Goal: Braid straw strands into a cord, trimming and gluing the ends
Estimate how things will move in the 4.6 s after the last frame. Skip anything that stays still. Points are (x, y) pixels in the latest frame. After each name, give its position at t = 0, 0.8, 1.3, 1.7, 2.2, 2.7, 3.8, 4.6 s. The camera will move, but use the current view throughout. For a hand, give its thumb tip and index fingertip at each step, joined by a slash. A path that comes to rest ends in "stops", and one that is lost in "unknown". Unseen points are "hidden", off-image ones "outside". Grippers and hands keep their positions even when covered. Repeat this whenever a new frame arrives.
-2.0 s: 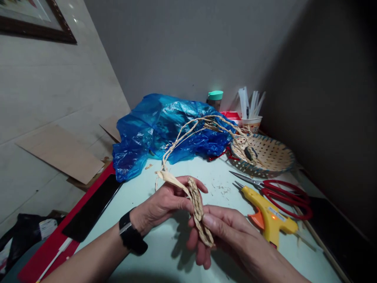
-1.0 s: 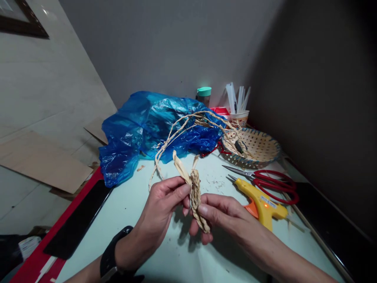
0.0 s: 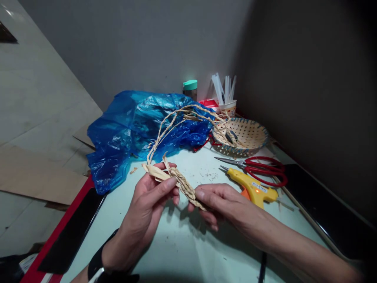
braided straw cord: (185, 187) (185, 187) (183, 190) (191, 180) (183, 195) (182, 187) (202, 223) (203, 205)
left hand: (178, 177)/(174, 166) (177, 179)/(177, 171) (171, 182)/(169, 174) (143, 156)/(172, 154) (180, 197)/(184, 181) (190, 189)/(189, 188) (191, 221)/(206, 197) (184, 187)/(191, 181)
right hand: (193, 188)/(191, 215) (197, 190)/(199, 216) (193, 195)/(205, 217) (201, 197)/(202, 209) (198, 196)/(204, 226) (191, 192)/(193, 217) (201, 213)/(198, 216) (202, 217)/(188, 178)

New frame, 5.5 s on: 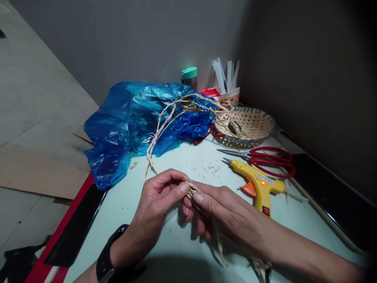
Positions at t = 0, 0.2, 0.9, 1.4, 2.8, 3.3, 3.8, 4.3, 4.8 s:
braided straw cord: (193, 193) (196, 200) (191, 195) (189, 186) (188, 186) (185, 181) (185, 182) (186, 184) (184, 172)
left hand: (191, 185)/(192, 186) (191, 184)/(196, 182) (186, 178)/(189, 180) (194, 182)/(199, 180) (183, 185)/(192, 185) (180, 178)/(185, 185) (180, 181)/(190, 183) (184, 185)/(199, 177) (170, 163)/(170, 150)
right hand: (193, 187)/(187, 218) (193, 194)/(185, 209) (193, 203)/(190, 201) (195, 199)/(196, 204) (204, 188)/(196, 194) (214, 174)/(205, 189) (211, 187)/(203, 176) (200, 193)/(199, 194) (205, 180)/(201, 183)

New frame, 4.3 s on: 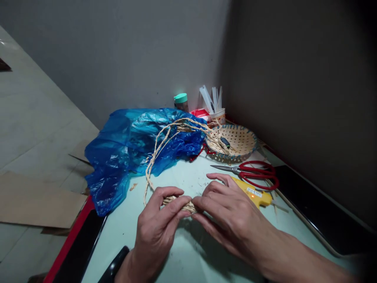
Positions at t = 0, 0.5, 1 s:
braided straw cord: (184, 205) (181, 194) (184, 203)
left hand: (182, 206)/(194, 199) (168, 186)/(168, 173) (177, 190)/(182, 192)
right hand: (196, 213)/(195, 214) (199, 201)/(196, 203) (212, 193)/(206, 202)

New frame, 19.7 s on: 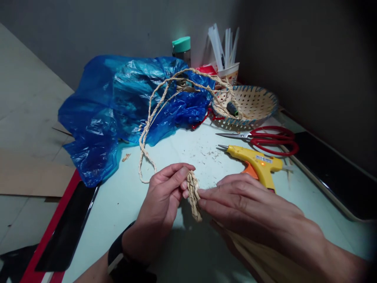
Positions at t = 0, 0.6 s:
left hand: (193, 166)/(193, 168) (183, 164)/(186, 164)
right hand: (217, 217)/(194, 211) (205, 208)/(196, 194)

